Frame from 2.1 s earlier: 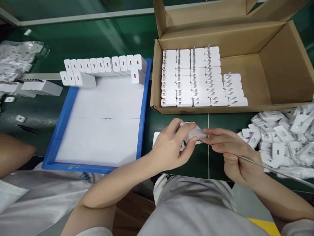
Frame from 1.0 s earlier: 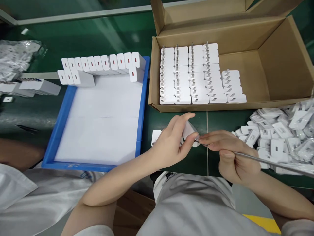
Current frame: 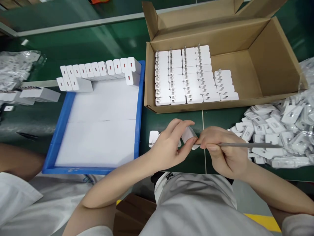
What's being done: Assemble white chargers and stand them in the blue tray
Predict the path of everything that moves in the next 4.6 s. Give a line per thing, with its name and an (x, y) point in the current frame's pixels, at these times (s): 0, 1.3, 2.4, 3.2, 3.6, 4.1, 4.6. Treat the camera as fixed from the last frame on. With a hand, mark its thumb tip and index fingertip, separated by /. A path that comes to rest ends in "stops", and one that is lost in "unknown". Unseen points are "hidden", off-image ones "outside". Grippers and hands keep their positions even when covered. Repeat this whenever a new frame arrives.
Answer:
white charger end cap with USB slot: hidden (187, 135) (192, 142) (188, 143) (187, 141) (187, 138) (187, 137)
silver metal tweezers: (235, 145) (198, 129) (210, 126) (205, 128) (222, 110) (238, 129) (226, 138)
left hand: (193, 139)/(195, 125) (180, 126)/(183, 125) (193, 143)/(196, 128) (196, 152)/(200, 133) (195, 149)/(199, 131) (195, 145)/(199, 131) (196, 146)/(199, 132)
right hand: (209, 146)/(202, 155) (190, 143)/(189, 125) (195, 143)/(196, 133) (193, 145)/(190, 132) (213, 121)/(204, 124) (258, 111)/(237, 129) (213, 143)/(202, 136)

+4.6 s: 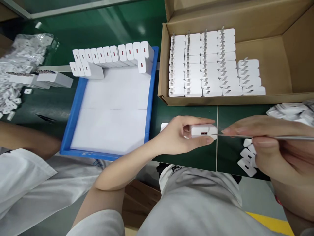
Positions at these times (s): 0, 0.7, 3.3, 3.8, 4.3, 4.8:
white charger body: (203, 130) (200, 132) (201, 131) (198, 130) (197, 130) (195, 129)
white charger end cap with USB slot: (204, 132) (203, 133) (202, 133) (200, 132) (197, 130) (196, 129)
silver metal tweezers: (262, 137) (219, 101) hidden (251, 115) (251, 126) (231, 128)
left hand: (215, 142)/(218, 128) (215, 143)/(206, 137) (212, 142)/(213, 139) (211, 142)/(204, 145) (210, 141)/(209, 138) (211, 140)/(211, 135)
right hand: (241, 141)/(232, 133) (210, 126)/(207, 137) unknown

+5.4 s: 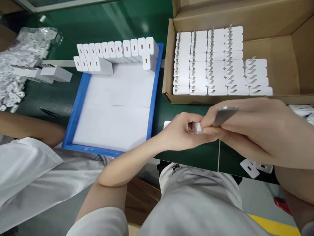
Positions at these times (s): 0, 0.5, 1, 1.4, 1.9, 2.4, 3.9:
white charger body: (197, 128) (194, 130) (197, 129) (203, 130) (196, 131) (210, 132) (218, 128)
white charger end cap with USB slot: (199, 128) (200, 129) (200, 129) (208, 131) (209, 133) (211, 135) (220, 138)
silver metal tweezers: (222, 117) (199, 128) (215, 112) (229, 97) (205, 116) (242, 102) hidden
left hand: (218, 139)/(206, 138) (211, 139)/(196, 137) (215, 140)/(196, 138) (220, 141)/(206, 139) (214, 142)/(195, 137) (222, 149)/(227, 125) (220, 136)/(228, 116)
right hand: (214, 126)/(209, 140) (214, 131)/(204, 143) (210, 129)/(216, 142) (213, 126)/(213, 138) (209, 131)/(218, 144) (241, 122)/(254, 132) (227, 136)/(223, 126)

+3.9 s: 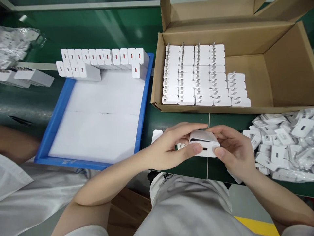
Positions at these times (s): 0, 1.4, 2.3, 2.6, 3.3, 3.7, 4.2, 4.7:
white charger end cap with USB slot: (205, 149) (201, 141) (203, 143) (203, 143) (203, 141) (205, 143) stops
left hand: (203, 148)/(212, 128) (197, 138)/(207, 129) (199, 140)/(208, 131) (201, 141)/(209, 134) (200, 138)/(209, 131) (201, 146)/(209, 127) (202, 149)/(212, 129) (201, 145)/(211, 131)
right hand: (211, 147)/(208, 136) (204, 144)/(200, 131) (207, 142)/(202, 136) (207, 141)/(204, 140) (206, 141)/(202, 134) (208, 145)/(204, 128) (208, 146)/(205, 126) (210, 145)/(203, 130)

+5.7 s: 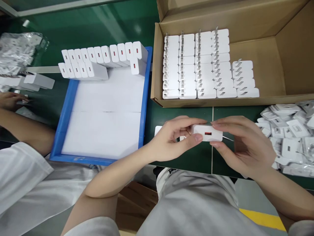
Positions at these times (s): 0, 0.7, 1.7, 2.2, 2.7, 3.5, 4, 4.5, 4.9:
white charger body: (205, 131) (204, 130) (210, 139) (211, 139) (208, 134) (202, 128) (202, 129) (209, 130) (208, 133)
white charger end cap with USB slot: (208, 134) (209, 132) (241, 121) (232, 126) (238, 150) (221, 143) (222, 144) (230, 152) (227, 152)
left hand: (204, 138)/(212, 126) (207, 145)/(207, 126) (206, 154)/(216, 130) (205, 153)/(218, 129) (202, 147)/(213, 124) (196, 137)/(205, 120) (199, 142)/(208, 120) (201, 145)/(211, 123) (204, 149)/(214, 125)
right hand: (211, 141)/(214, 130) (213, 140)/(214, 126) (247, 129)/(248, 118) (242, 121)/(240, 118) (223, 141)/(245, 115) (209, 138)/(205, 131) (209, 140)/(205, 131) (221, 137)/(233, 128) (220, 135)/(224, 130)

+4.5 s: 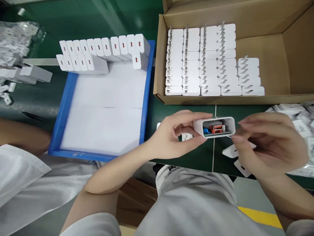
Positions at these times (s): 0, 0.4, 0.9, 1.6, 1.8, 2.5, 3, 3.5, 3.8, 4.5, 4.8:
white charger body: (214, 127) (213, 130) (211, 129) (212, 130) (212, 130) (208, 126) (205, 127) (207, 129) (208, 130) stops
white charger end cap with USB slot: (235, 150) (232, 150) (243, 128) (230, 112) (228, 111) (241, 125) (217, 136) (213, 133) (212, 134) stops
left hand: (205, 143)/(217, 120) (209, 147)/(219, 123) (209, 146)/(219, 121) (210, 148)/(220, 122) (209, 148)/(219, 120) (208, 141)/(213, 118) (208, 142)/(214, 120) (211, 147)/(218, 123) (210, 140)/(216, 122) (208, 135)/(216, 120) (208, 136)/(215, 122)
right hand: (226, 135)/(240, 126) (225, 134)/(230, 128) (233, 108)/(229, 107) (233, 111)/(226, 101) (229, 116)/(226, 100) (231, 132)/(246, 119) (216, 143)/(219, 139) (212, 141)/(209, 137) (210, 144)/(220, 131) (218, 136)/(218, 123) (217, 136)/(219, 125)

